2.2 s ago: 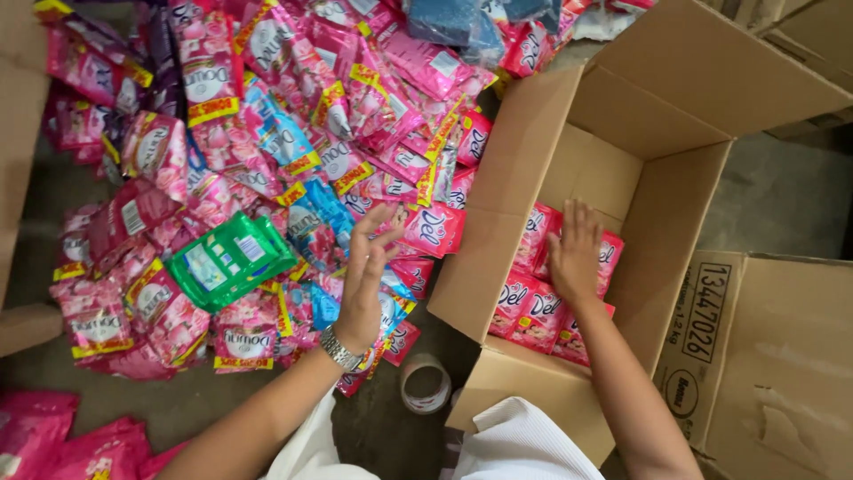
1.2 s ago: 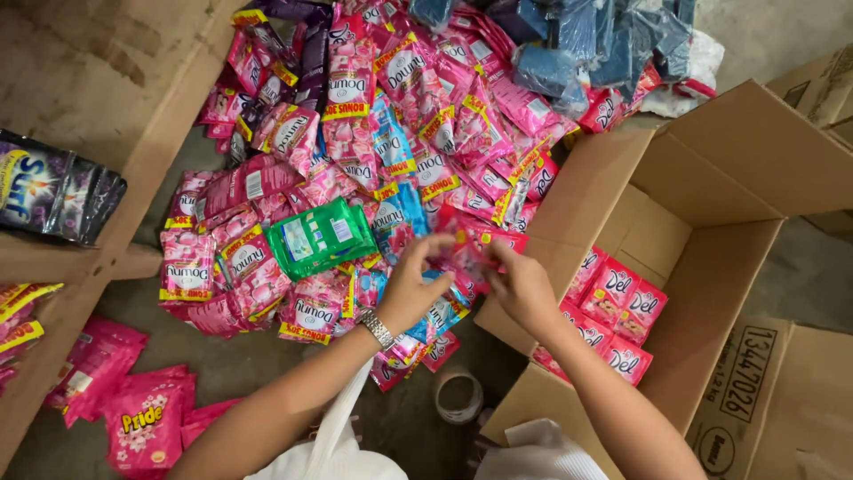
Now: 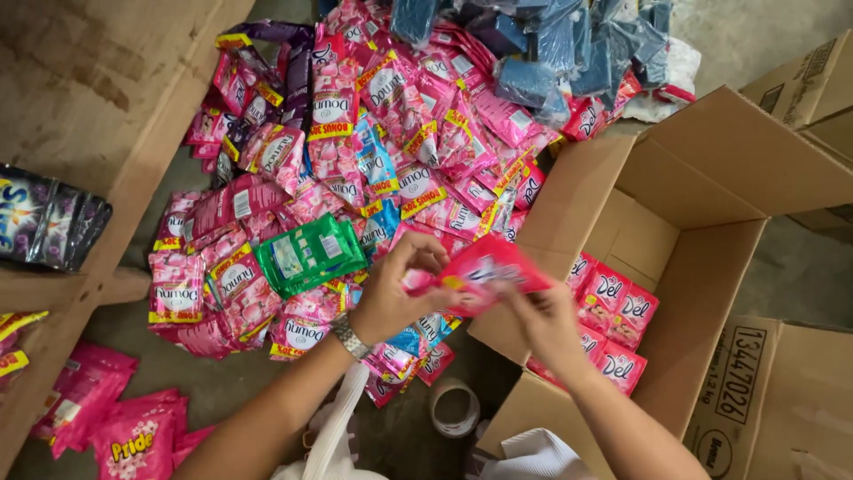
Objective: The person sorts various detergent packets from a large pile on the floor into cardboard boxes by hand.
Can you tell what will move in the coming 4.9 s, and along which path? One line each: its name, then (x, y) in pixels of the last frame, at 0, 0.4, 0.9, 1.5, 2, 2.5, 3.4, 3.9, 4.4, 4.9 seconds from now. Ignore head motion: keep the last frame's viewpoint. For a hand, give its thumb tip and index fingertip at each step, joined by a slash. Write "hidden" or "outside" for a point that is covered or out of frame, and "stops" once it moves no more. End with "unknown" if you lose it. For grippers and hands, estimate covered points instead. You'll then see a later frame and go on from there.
pink Del sachet strips folded into a bundle: (482, 276) (586, 287) (473, 283) (476, 291) (494, 278) (614, 267) (691, 244) (590, 255) (487, 287) (499, 292)
left hand: (459, 294)/(444, 253) (496, 384)/(509, 382) (433, 266)/(432, 304) (460, 293)/(447, 269) (463, 335)/(464, 253) (490, 393)/(501, 381) (465, 449)/(481, 431) (497, 314)/(477, 308) (454, 268)/(479, 282) (474, 326)/(481, 301)
right hand: (493, 293)/(484, 281) (648, 242)/(649, 236) (490, 317)/(463, 281) (493, 301)/(480, 268) (502, 288)/(498, 274) (653, 247)/(672, 232) (734, 231)/(764, 217) (609, 256)/(623, 232) (502, 324)/(474, 308) (507, 297)/(507, 269)

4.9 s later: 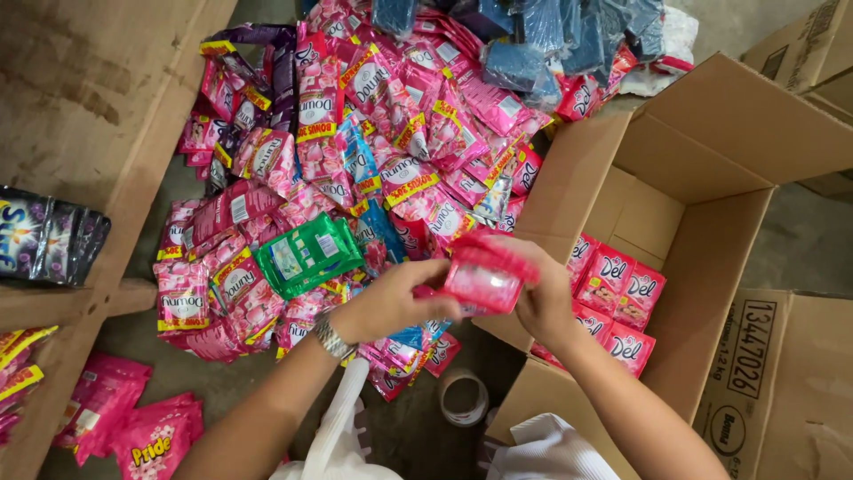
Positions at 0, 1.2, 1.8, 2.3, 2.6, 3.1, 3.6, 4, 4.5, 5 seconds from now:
pink Del sachet strips folded into a bundle: (486, 276) (399, 233) (415, 254) (429, 248) (419, 243) (347, 222) (216, 255) (331, 229) (406, 259) (447, 279)
left hand: (461, 312)/(469, 286) (391, 228)/(400, 216) (420, 246)/(399, 218) (384, 266)/(391, 230) (441, 284)/(390, 225) (372, 279)/(383, 259) (166, 321)/(237, 288) (277, 216)/(294, 202) (381, 240)/(393, 226) (459, 303)/(438, 254)
right hand: (495, 281)/(492, 253) (441, 330)/(439, 285) (456, 349)/(433, 302) (473, 271)/(475, 254) (454, 269)/(457, 240) (438, 317)/(440, 227) (450, 294)/(459, 261) (479, 355)/(458, 344) (464, 322)/(451, 304) (454, 263)/(468, 261)

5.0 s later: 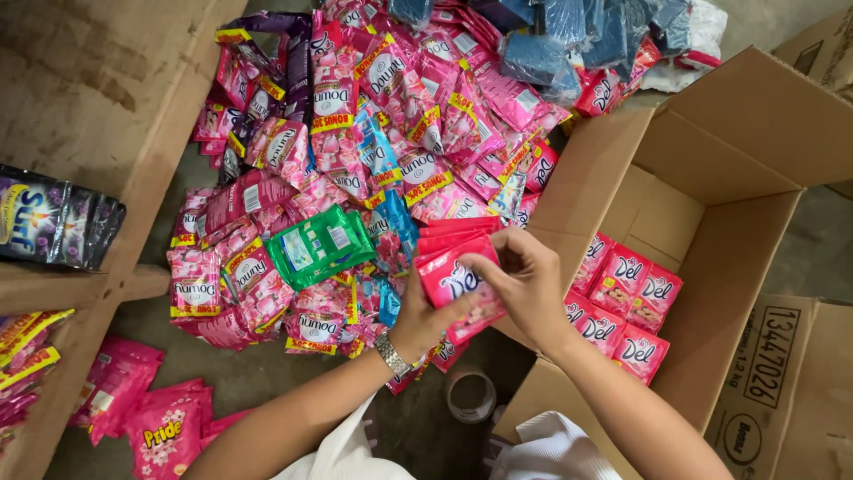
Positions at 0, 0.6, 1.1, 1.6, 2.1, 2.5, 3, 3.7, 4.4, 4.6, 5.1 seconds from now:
pink Del sachet strips folded into a bundle: (460, 276) (387, 242) (454, 278) (456, 283) (635, 236) (684, 266) (625, 212) (601, 211) (612, 195) (612, 199) (614, 209)
left hand: (472, 300)/(451, 250) (374, 226)/(353, 205) (425, 267)/(437, 244) (453, 262)/(436, 238) (452, 266)/(447, 236) (447, 268)/(451, 248) (461, 262)/(462, 241) (448, 251)/(449, 235) (440, 247)/(442, 229) (439, 252)/(440, 234) (426, 252)/(429, 230)
right hand: (468, 260)/(481, 258) (485, 327)/(470, 315) (470, 257)/(478, 243) (467, 263)/(463, 242) (672, 231)/(634, 221) (715, 262)/(691, 252) (642, 203)/(629, 207) (594, 195)/(599, 190) (587, 188)/(607, 167) (589, 187)/(607, 171) (627, 191)/(641, 188)

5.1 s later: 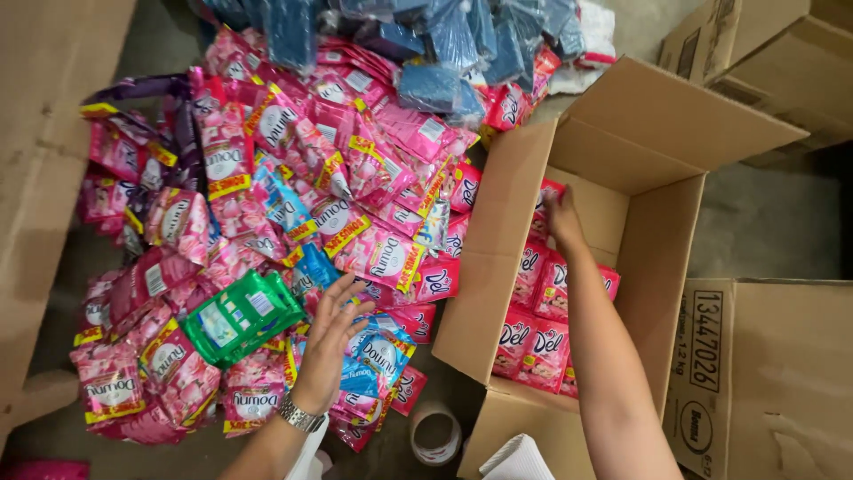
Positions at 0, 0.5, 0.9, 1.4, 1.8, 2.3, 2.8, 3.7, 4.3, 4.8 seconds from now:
pink Del sachet strips folded into a bundle: (546, 209) (540, 205) (539, 211) (534, 209) (534, 219) (528, 207) (546, 218) stops
long strip of pink Del sachets: (435, 280) (435, 280) (435, 280) (435, 280) (435, 280) (435, 280) (435, 280) (389, 251) (493, 108) (547, 114)
left hand: (348, 304)/(352, 275) (325, 315)/(331, 287) (323, 304)/(318, 276) (333, 308)/(329, 281) (339, 302)/(332, 274) (358, 298)/(350, 263) (351, 297)/(340, 260) (358, 231)/(351, 208) (484, 107)/(476, 111) (408, 208)/(410, 199)
right hand: (553, 191)/(568, 185) (541, 204)/(536, 212) (553, 184)/(562, 164) (545, 188)/(544, 188) (537, 185)/(532, 185) (525, 184)/(542, 170) (488, 222)/(492, 213) (473, 228)/(434, 214) (555, 159)/(582, 49) (694, 57)/(749, 11)

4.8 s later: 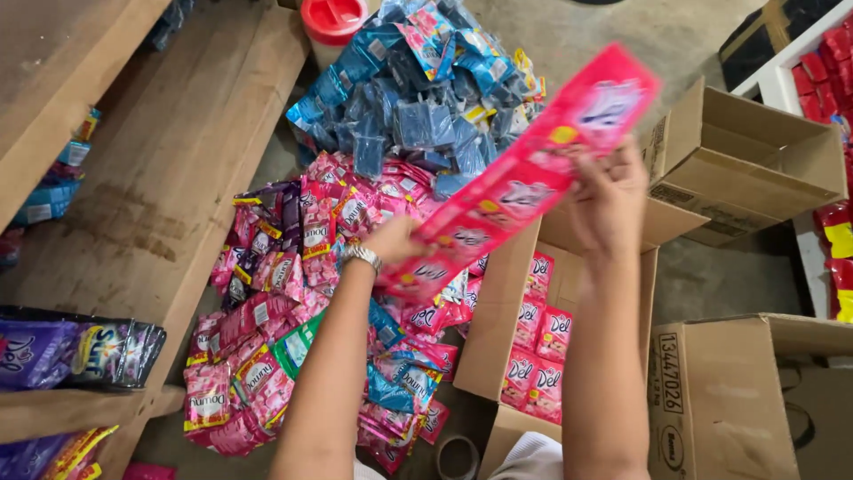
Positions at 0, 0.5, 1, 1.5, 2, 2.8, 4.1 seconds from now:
long strip of pink Del sachets: (520, 187) (423, 237) (462, 224) (446, 212) (462, 200) (427, 223) (437, 192)
left hand: (436, 250)/(437, 245) (392, 156)/(408, 147) (422, 196)/(424, 200) (423, 170)/(385, 136) (455, 201)/(456, 190) (405, 190)/(423, 187) (426, 163)/(413, 163)
right hand: (580, 156)/(599, 138) (489, 237)/(478, 236) (482, 197)/(485, 154) (468, 219)/(462, 211) (487, 172)/(507, 157) (469, 179)/(441, 201) (440, 204)/(440, 176)

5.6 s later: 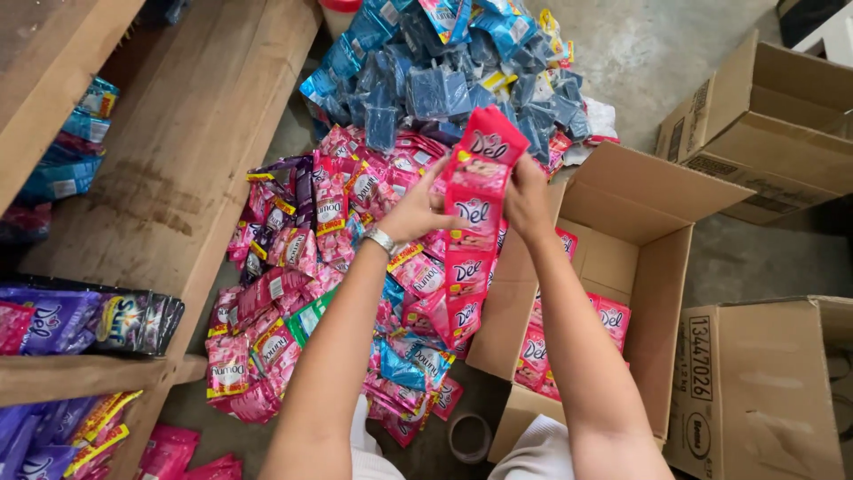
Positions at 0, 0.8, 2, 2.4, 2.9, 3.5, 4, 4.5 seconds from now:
long strip of pink Del sachets: (477, 207) (441, 210) (443, 206) (427, 214) (420, 187) (426, 198) (396, 167) (413, 185)
left hand: (461, 215)/(442, 154) (432, 154)/(428, 148) (428, 170)/(451, 180) (414, 159)/(432, 172) (409, 150)/(418, 157) (428, 170)/(433, 169) (367, 125)/(398, 125) (400, 157)/(405, 164)
right hand: (490, 168)/(492, 148) (453, 179)/(448, 151) (453, 186)/(454, 165) (445, 220)/(421, 206) (452, 218)/(436, 208) (452, 168)/(449, 168) (435, 229)/(433, 232) (451, 168)/(441, 177)

